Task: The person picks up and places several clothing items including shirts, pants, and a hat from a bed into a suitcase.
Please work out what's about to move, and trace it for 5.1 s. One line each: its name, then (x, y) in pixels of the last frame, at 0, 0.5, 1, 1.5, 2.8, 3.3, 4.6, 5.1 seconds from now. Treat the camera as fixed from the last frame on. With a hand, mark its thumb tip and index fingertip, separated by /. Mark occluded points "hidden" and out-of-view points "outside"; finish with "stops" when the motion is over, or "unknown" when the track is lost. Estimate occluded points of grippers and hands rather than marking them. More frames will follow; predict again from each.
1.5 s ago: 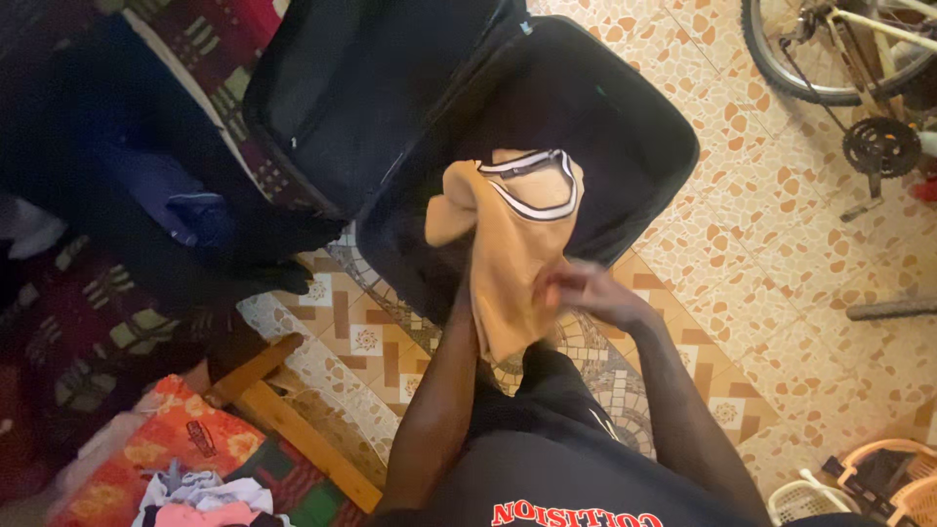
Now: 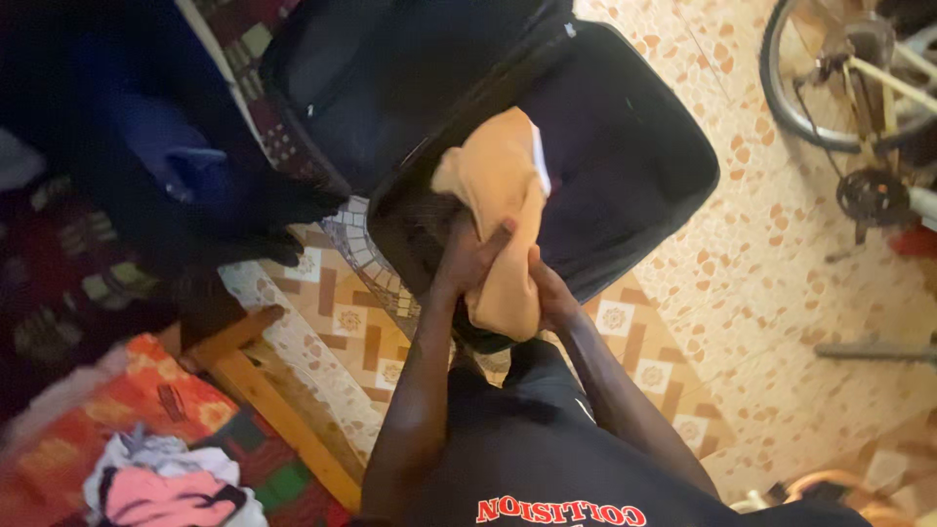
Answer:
tan shirt with striped trim: (501, 212) (451, 180) (189, 341) (97, 483) (147, 442) stops
plain dark purple shirt: (478, 116) (478, 116) (478, 116) (478, 116) (478, 116) (478, 116) (478, 116) (448, 141)
left hand: (514, 225)/(497, 195) (526, 360)/(530, 320) (371, 378)/(356, 347) (230, 450)/(223, 444) (229, 392)/(224, 380) (357, 344)/(355, 324) (378, 242)/(375, 231) (374, 209)/(374, 201)
right hand: (540, 257)/(501, 262) (447, 251)/(409, 224) (168, 446)/(122, 380) outside (227, 375)/(226, 361) (369, 334)/(362, 322) (396, 191)/(417, 200) (415, 168)/(444, 165)

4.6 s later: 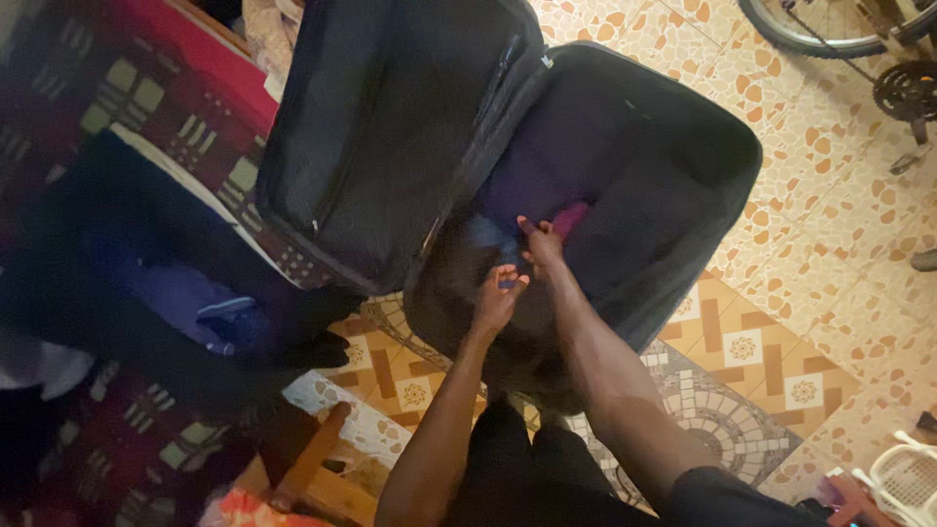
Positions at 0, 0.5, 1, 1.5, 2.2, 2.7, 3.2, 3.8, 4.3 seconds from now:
plain dark purple shirt: (539, 173) (562, 145) (556, 194) (594, 205) (622, 432) outside outside outside outside
left hand: (524, 280)/(511, 269) (519, 247)/(509, 239) (541, 186)/(561, 177) (586, 233)/(586, 219) (582, 418)/(475, 406) outside outside outside outside
right hand: (520, 220)/(537, 223) (555, 188)/(583, 175) (578, 267)/(585, 241) (640, 188)/(642, 165) (580, 472)/(568, 441) outside outside outside outside

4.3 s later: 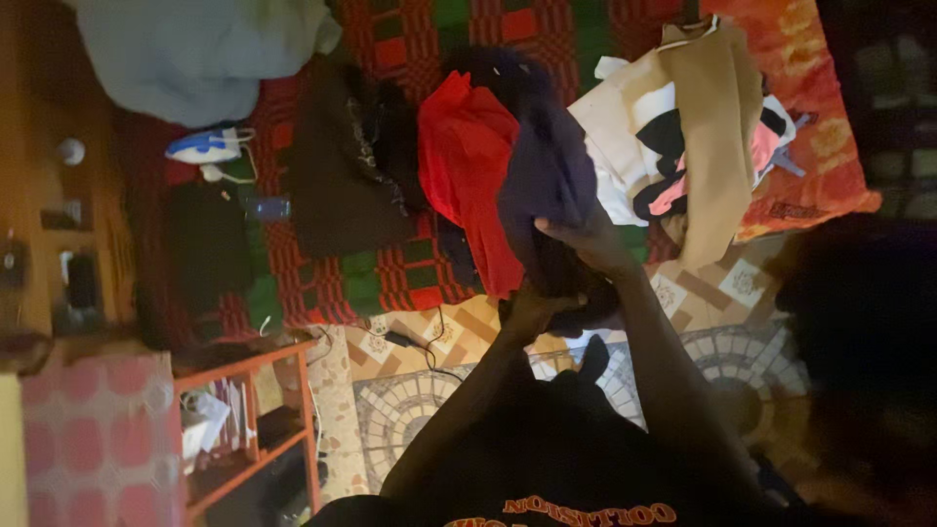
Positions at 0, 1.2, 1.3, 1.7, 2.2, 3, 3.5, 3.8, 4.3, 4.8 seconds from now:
plain dark purple shirt: (549, 198) (492, 155) stops
left hand: (582, 299)/(574, 271) (563, 271)/(558, 257) (580, 292)/(576, 273) (690, 446)/(700, 430) outside outside (782, 526)/(817, 515) outside outside outside
right hand: (546, 225)/(564, 192) (568, 261)/(582, 248) (586, 290)/(600, 276) (672, 444)/(697, 442) outside outside outside outside outside outside

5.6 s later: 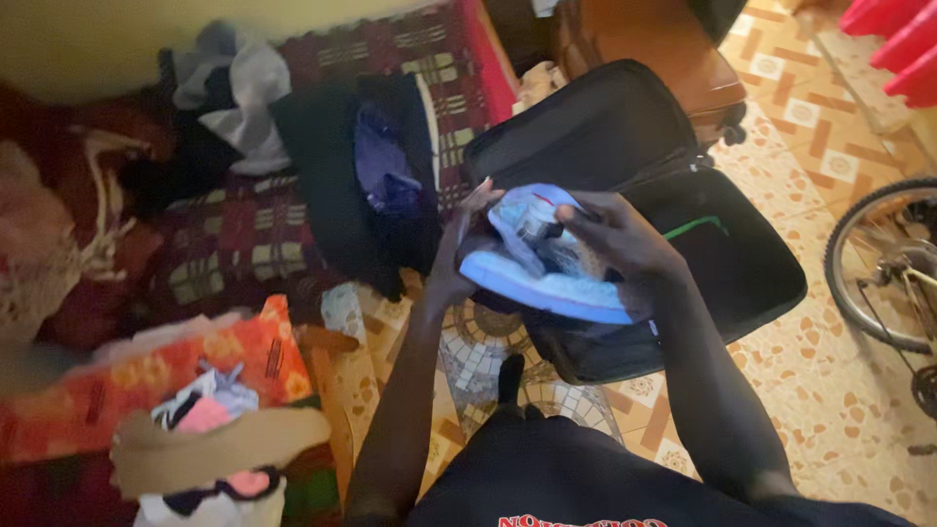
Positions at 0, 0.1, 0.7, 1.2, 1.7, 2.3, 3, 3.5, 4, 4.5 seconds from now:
dark trousers with light blue waistband lining: (545, 271) (565, 273) (613, 291) (518, 316) (428, 304) (455, 246) (402, 132) (411, 241) stops
left hand: (506, 249)/(484, 189) (522, 238)/(506, 178) (551, 269)/(532, 228) (505, 330)/(475, 289) (467, 334)/(450, 306) (452, 286)/(431, 249) (423, 215)/(422, 210) (408, 184)/(391, 176) (457, 280)/(456, 266) (530, 345)/(532, 331)
right hand: (560, 216)/(543, 214) (570, 200)/(551, 195) (644, 220)/(620, 177) (552, 299)/(541, 273) (478, 328)/(463, 294) (471, 303)/(487, 295) (388, 130)/(408, 117) (420, 164)/(437, 154) (467, 268)/(468, 262) (550, 340)/(551, 336)

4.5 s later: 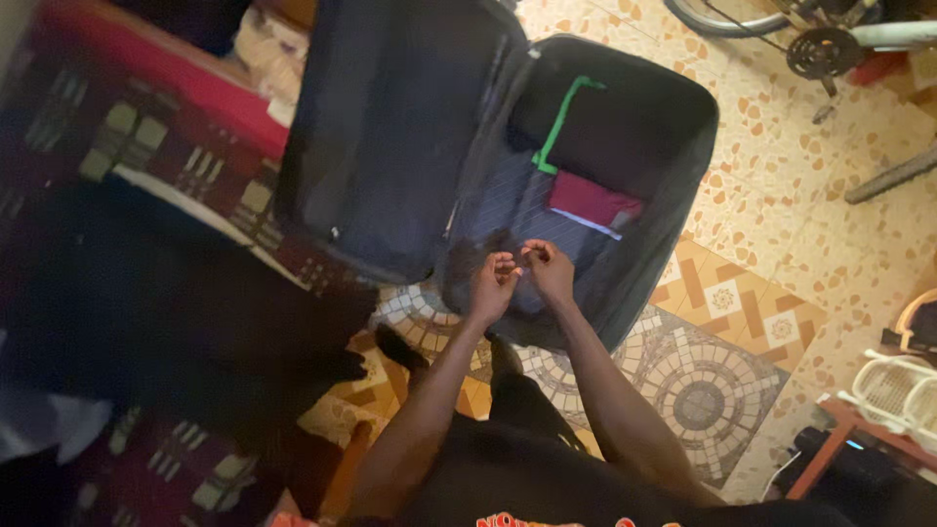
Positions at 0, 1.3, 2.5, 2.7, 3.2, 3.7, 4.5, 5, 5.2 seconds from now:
dark T-shirt with white print: (608, 139) (567, 156) (575, 346) (535, 395) (502, 498) (497, 525) outside outside outside
left hand: (518, 271)/(509, 257) (554, 179)/(565, 188) (525, 388)/(515, 370) (527, 406)/(480, 397) (486, 483)/(455, 509) outside outside outside outside
right hand: (530, 251)/(529, 244) (564, 221)/(568, 210) (608, 325)/(574, 287) (540, 391)/(516, 370) (498, 486)/(479, 491) (447, 473)/(429, 466) outside outside outside

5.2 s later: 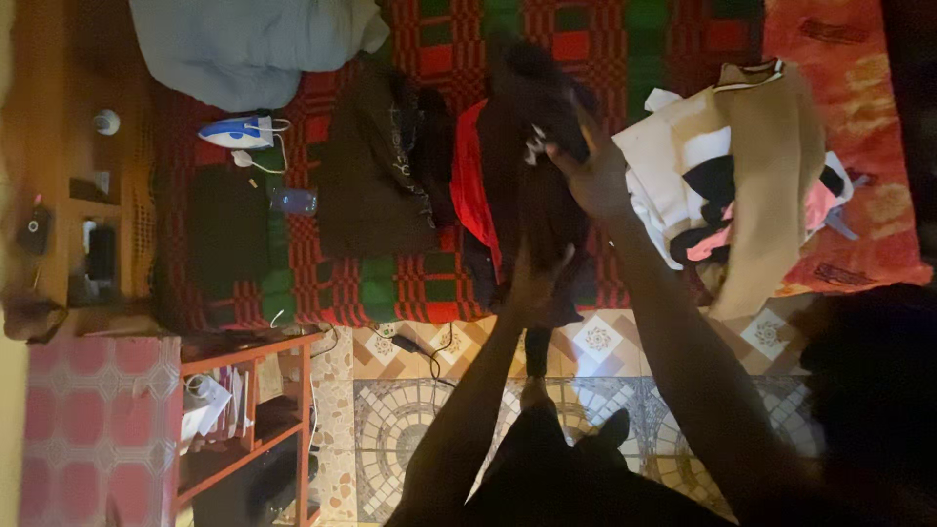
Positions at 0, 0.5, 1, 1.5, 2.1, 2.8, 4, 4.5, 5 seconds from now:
dark T-shirt with white print: (545, 176) (569, 164) stops
left hand: (570, 254)/(553, 225) (596, 263)/(588, 232) (727, 473)/(753, 462) outside outside outside outside outside outside
right hand: (550, 150)/(569, 109) (611, 251)/(625, 229) (746, 466)/(751, 457) outside outside outside outside outside outside

